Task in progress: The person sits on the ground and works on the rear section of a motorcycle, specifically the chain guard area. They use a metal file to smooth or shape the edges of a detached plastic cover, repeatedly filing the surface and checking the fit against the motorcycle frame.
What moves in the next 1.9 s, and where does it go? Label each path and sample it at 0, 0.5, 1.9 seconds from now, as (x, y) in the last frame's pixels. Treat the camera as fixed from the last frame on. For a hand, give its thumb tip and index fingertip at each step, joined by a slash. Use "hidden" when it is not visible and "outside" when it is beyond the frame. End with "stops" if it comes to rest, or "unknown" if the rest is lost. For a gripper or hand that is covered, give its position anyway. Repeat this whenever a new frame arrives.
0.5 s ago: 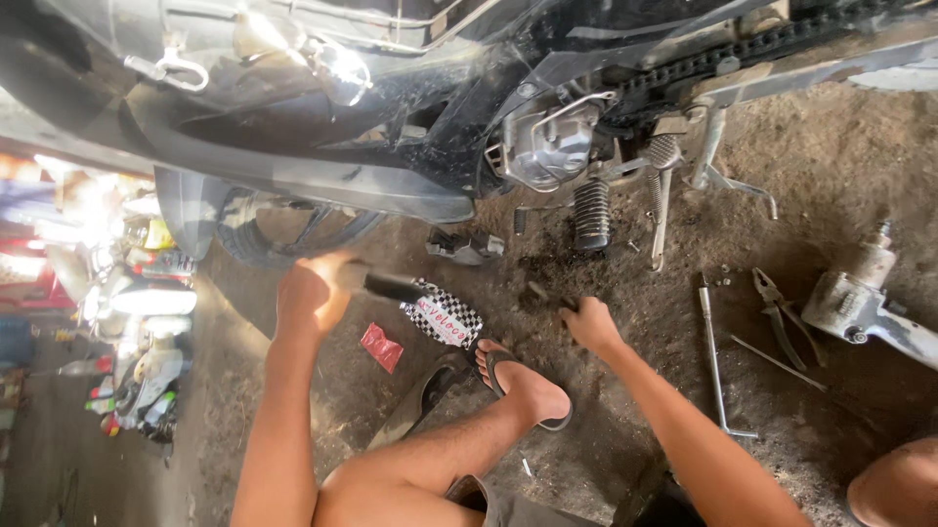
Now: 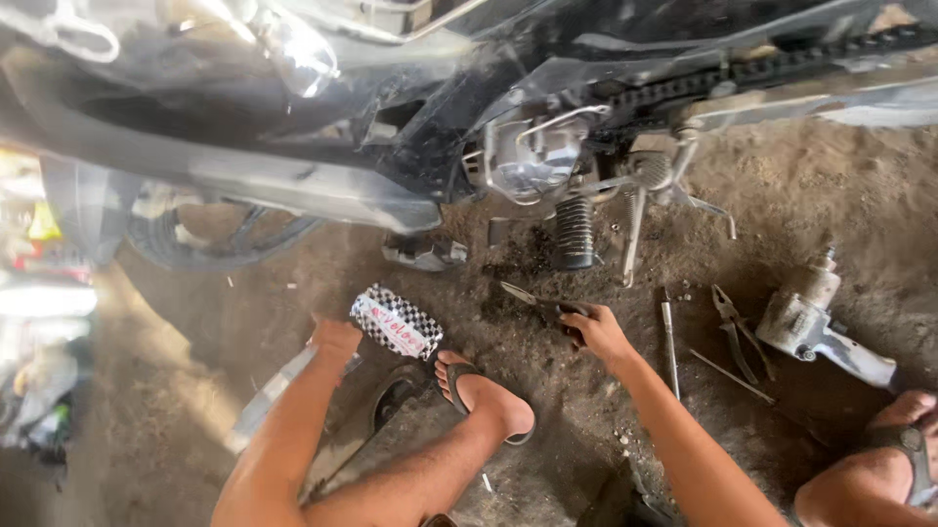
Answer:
long flat metal blade with black handle: (281, 386) (341, 355) (341, 355)
dark-handled metal snips: (545, 306) (533, 302) (566, 328)
left hand: (348, 329)/(342, 341) (418, 338)/(409, 328) (440, 337)/(431, 332)
right hand: (566, 319)/(562, 322) (548, 314)/(547, 318) (555, 340)/(551, 334)

